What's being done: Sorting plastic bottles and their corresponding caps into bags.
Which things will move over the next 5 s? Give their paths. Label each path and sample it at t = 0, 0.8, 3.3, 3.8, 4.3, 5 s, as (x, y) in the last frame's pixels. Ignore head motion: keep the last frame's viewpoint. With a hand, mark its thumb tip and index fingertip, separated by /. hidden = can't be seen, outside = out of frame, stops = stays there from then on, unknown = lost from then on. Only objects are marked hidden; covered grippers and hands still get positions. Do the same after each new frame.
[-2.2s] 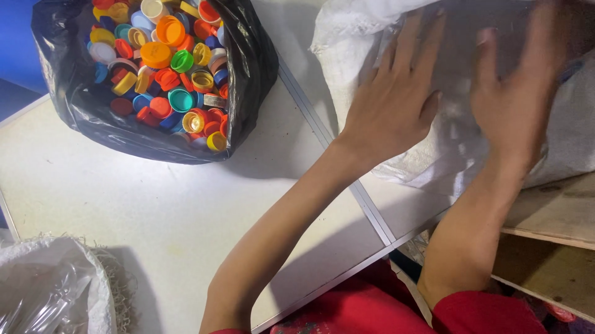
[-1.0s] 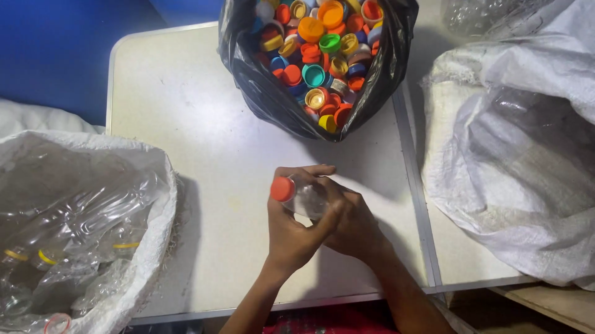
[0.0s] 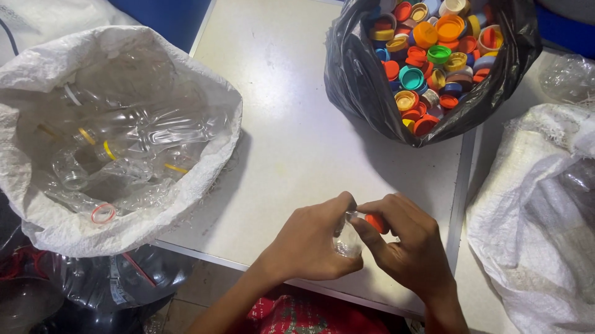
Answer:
clear plastic bottle with red neck ring: (347, 238) (312, 304) (335, 250) (330, 247) (349, 259) (372, 238)
red bottle cap: (375, 224) (398, 266) hidden hidden hidden hidden
left hand: (356, 255)/(347, 223) (304, 331)/(342, 317) (329, 230)/(321, 237) (323, 225)/(316, 233) (345, 229)/(336, 237) (401, 208)/(382, 220)
right hand: (353, 223)/(364, 216) (387, 270)/(388, 254) unknown

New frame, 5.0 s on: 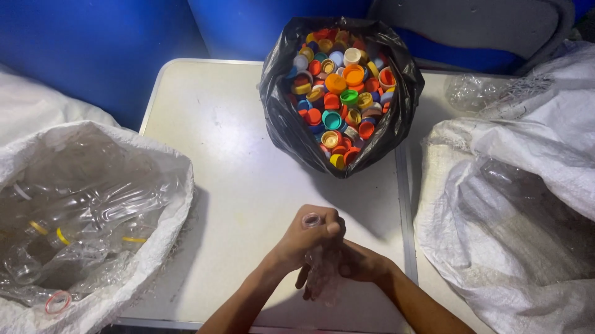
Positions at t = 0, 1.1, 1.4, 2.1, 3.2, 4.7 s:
clear plastic bottle with red neck ring: (322, 260) (331, 223) (333, 251) (333, 220) (333, 232) (355, 216)
left hand: (334, 227)/(324, 241) (331, 194)/(331, 202) (317, 231)/(344, 232) (333, 191)/(340, 207) (340, 207)/(333, 231) (348, 222)/(361, 204)
right hand: (344, 269)/(310, 256) (326, 233)/(327, 219) (342, 239)/(319, 268) (323, 232)/(335, 200) (321, 244)/(321, 236) (358, 224)/(345, 231)

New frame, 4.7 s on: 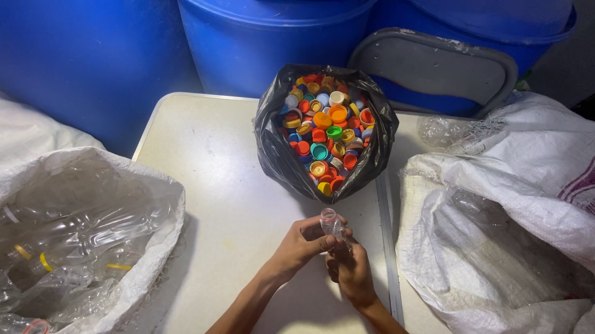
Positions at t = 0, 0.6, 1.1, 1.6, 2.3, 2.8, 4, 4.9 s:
clear plastic bottle with red neck ring: (338, 238) (333, 237) (326, 233) (315, 224) (64, 248) outside outside outside
clear plastic bottle with yellow neck ring: (95, 232) (95, 232) (95, 232) (95, 232) (95, 232) (95, 232) (95, 232) (300, 161)
left hand: (332, 241)/(344, 225) (322, 221)/(332, 223) (316, 218)/(316, 213) (259, 201)/(283, 205) (277, 195)/(289, 201) (282, 193)/(293, 200) (280, 192)/(292, 199) (257, 198)/(288, 196)
right hand: (341, 245)/(329, 253) (320, 251)/(319, 246) (316, 247)/(326, 223) (328, 243)/(345, 224) (88, 255)/(78, 224) outside (132, 244)/(121, 213) (304, 193)/(296, 180)

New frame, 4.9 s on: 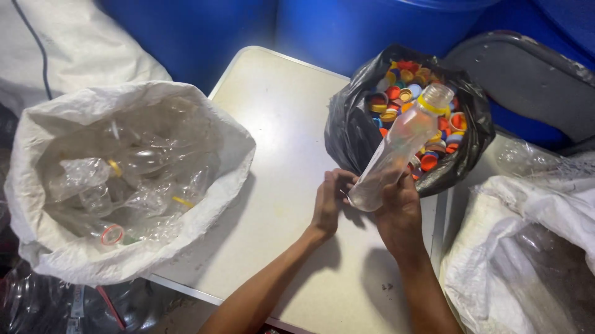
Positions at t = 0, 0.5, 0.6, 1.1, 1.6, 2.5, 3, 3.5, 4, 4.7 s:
clear plastic bottle with yellow neck ring: (398, 150) (347, 191) (346, 191) (339, 186) (344, 191) (359, 202) (360, 208) (355, 242) (347, 250) (344, 248)
bright yellow bottle cap: hidden hidden hidden hidden hidden (391, 188) (394, 189) (413, 225) (407, 243) (404, 233)
left hand: (330, 176)/(355, 182) (358, 197)/(368, 184) (359, 196)/(365, 190) (334, 171)/(355, 182) (317, 162)/(371, 187) (345, 173)/(379, 157) (350, 187)/(392, 197) (379, 223)/(376, 256) (376, 230)/(362, 266) (376, 233)/(361, 264)
right hand: (392, 185)/(382, 168) (359, 220)/(356, 200) (356, 224)/(353, 207) (363, 216)/(356, 209) (396, 210)/(369, 212) (394, 211)/(397, 195) (387, 197)/(402, 182) (420, 234)/(421, 214) (415, 257)/(410, 235) (414, 241)/(403, 219)

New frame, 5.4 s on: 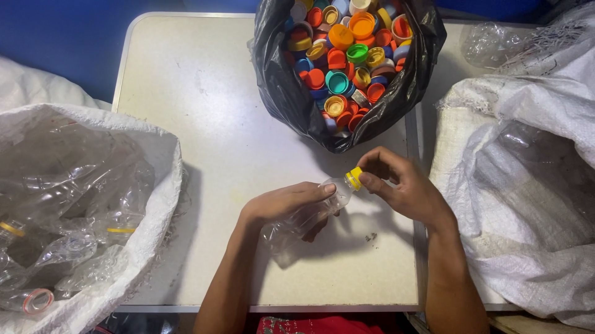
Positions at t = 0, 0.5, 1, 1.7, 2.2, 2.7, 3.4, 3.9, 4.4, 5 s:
clear plastic bottle with yellow neck ring: (305, 218) (317, 221) (347, 183) (378, 167) (577, 210) hidden hidden hidden (544, 210) (544, 210)
bright yellow bottle cap: (357, 176) (363, 191) (380, 165) (413, 153) (584, 179) (499, 170) (499, 166) stops
crumpled clear bottle with yellow neck ring: (116, 238) (116, 238) (116, 238) (116, 238) (116, 238) (116, 238) (116, 238) (139, 188) (342, 159) (360, 199)
left hand: (328, 187)/(334, 217) (327, 206)/(349, 224) (357, 203)/(351, 174) (370, 202)/(346, 150) (356, 196)/(349, 171) (356, 191)/(346, 175) (346, 183)/(342, 166) (343, 172)/(335, 160) (323, 182)/(330, 142) (363, 205)/(357, 187)
right hand: (361, 181)/(360, 173) (371, 206)/(345, 178) (386, 180)/(366, 154) (424, 166)/(405, 144) (566, 200)/outside (468, 170)/(483, 162) (131, 233)/(91, 220) (155, 208)/(143, 169) (362, 167)/(364, 135) (349, 188)/(358, 188)

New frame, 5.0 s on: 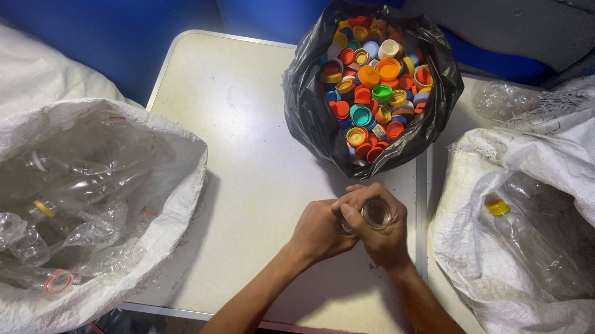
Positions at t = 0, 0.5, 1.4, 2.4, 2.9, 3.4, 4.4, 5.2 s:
crumpled clear bottle with yellow neck ring: (361, 217) (372, 212) (394, 231) (358, 231) (348, 203) (344, 191) (334, 207) (325, 208)
golden yellow bottle cap: (331, 78) (331, 78) (331, 78) (331, 78) (339, 86) (335, 72) (358, 204) (348, 207)
left hand: (362, 223)/(358, 206) (375, 255)/(372, 248) (385, 260)/(377, 251) (378, 261)/(373, 258) (372, 218)/(366, 212) (366, 203)/(356, 193) (347, 220)/(339, 196) (330, 213)/(327, 193)
right hand: (352, 204)/(360, 205) (369, 207)/(375, 201) (390, 215)/(397, 226) (360, 243)/(342, 217) (327, 89)/(328, 72) (327, 88)/(338, 75) (370, 222)/(362, 191) (357, 224)/(351, 192)

